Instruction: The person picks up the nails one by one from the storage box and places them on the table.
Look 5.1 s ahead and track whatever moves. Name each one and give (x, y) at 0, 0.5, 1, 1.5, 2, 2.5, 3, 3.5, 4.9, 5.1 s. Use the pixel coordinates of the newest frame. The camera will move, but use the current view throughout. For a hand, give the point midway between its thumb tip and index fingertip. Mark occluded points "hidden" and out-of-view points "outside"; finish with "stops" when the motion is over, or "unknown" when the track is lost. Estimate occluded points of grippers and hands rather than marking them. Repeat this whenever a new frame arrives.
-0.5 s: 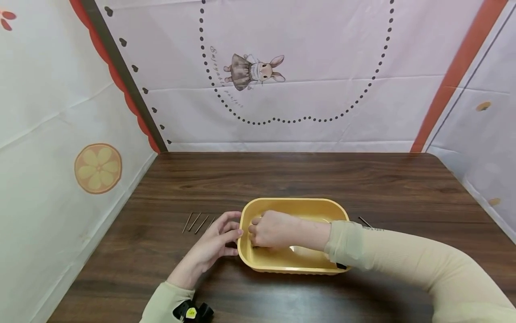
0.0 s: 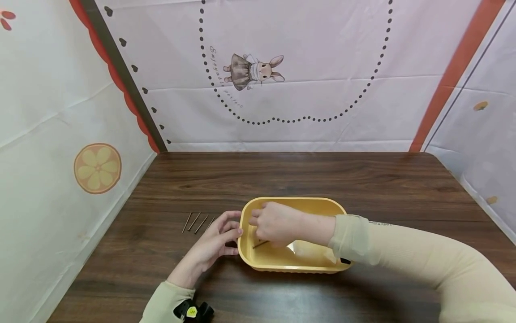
dark metal nail: hidden (266, 232) (274, 217) (284, 205) (297, 197) (310, 192) (326, 189) (346, 191) (376, 203) (378, 206)
right hand: (265, 238) (269, 233) (277, 214) (289, 204) (304, 196) (318, 191) (332, 191) (348, 192) (380, 208) (381, 209)

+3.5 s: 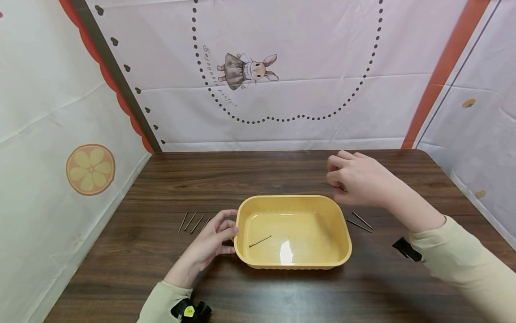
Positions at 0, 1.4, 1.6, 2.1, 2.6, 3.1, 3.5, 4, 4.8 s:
dark metal nail: (339, 188) (369, 199) (371, 202) (371, 205) (367, 206) (365, 210) stops
right hand: (342, 189) (374, 205) (375, 205) (374, 210) (370, 213) (368, 217) stops

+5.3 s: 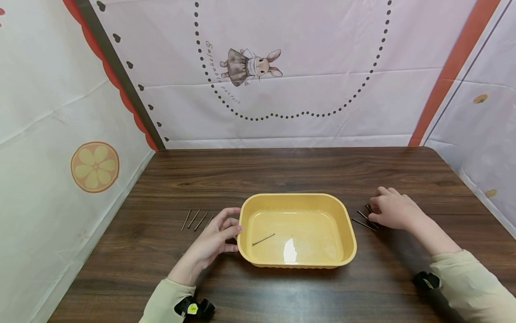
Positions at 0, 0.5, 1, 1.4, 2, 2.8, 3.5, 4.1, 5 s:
right hand: (373, 218) (373, 217) (370, 214) (368, 210) (360, 197) (349, 188) (330, 189) (318, 192) (285, 210)

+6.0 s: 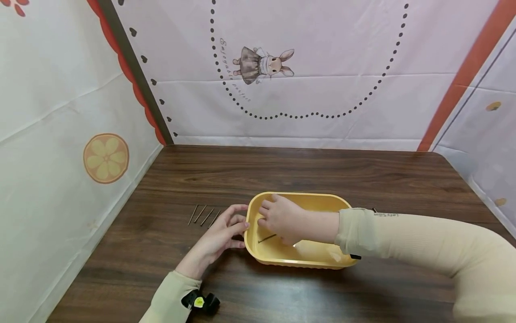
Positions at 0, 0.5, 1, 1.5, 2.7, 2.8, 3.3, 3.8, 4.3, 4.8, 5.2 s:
dark metal nail: (268, 237) (268, 237) hidden hidden hidden hidden hidden hidden (273, 229) (277, 212) (281, 210)
right hand: (270, 231) (260, 236) (260, 237) (260, 237) (264, 238) (264, 238) (267, 240) (273, 239) (276, 227) (281, 209) (285, 207)

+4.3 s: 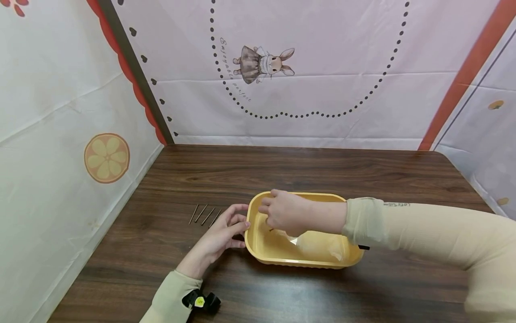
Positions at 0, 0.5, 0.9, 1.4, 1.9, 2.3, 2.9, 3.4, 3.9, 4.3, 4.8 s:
dark metal nail: (273, 229) (277, 212) (281, 210) (286, 206) (301, 199) (318, 194) (347, 191) (369, 191) (379, 192) (386, 195) (391, 200)
right hand: (276, 227) (281, 209) (285, 207) (292, 204) (308, 198) (325, 193) (354, 193) (373, 195) (383, 200) (388, 203) (393, 209)

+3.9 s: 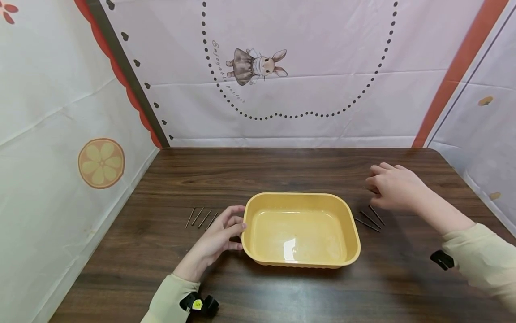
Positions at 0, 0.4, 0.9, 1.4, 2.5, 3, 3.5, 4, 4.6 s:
dark metal nail: (373, 190) (380, 192) (385, 198) (382, 203) (380, 207) stops
right hand: (377, 198) (382, 201) (387, 207) (384, 212) (383, 218) (382, 218) (382, 218) (381, 214) unknown

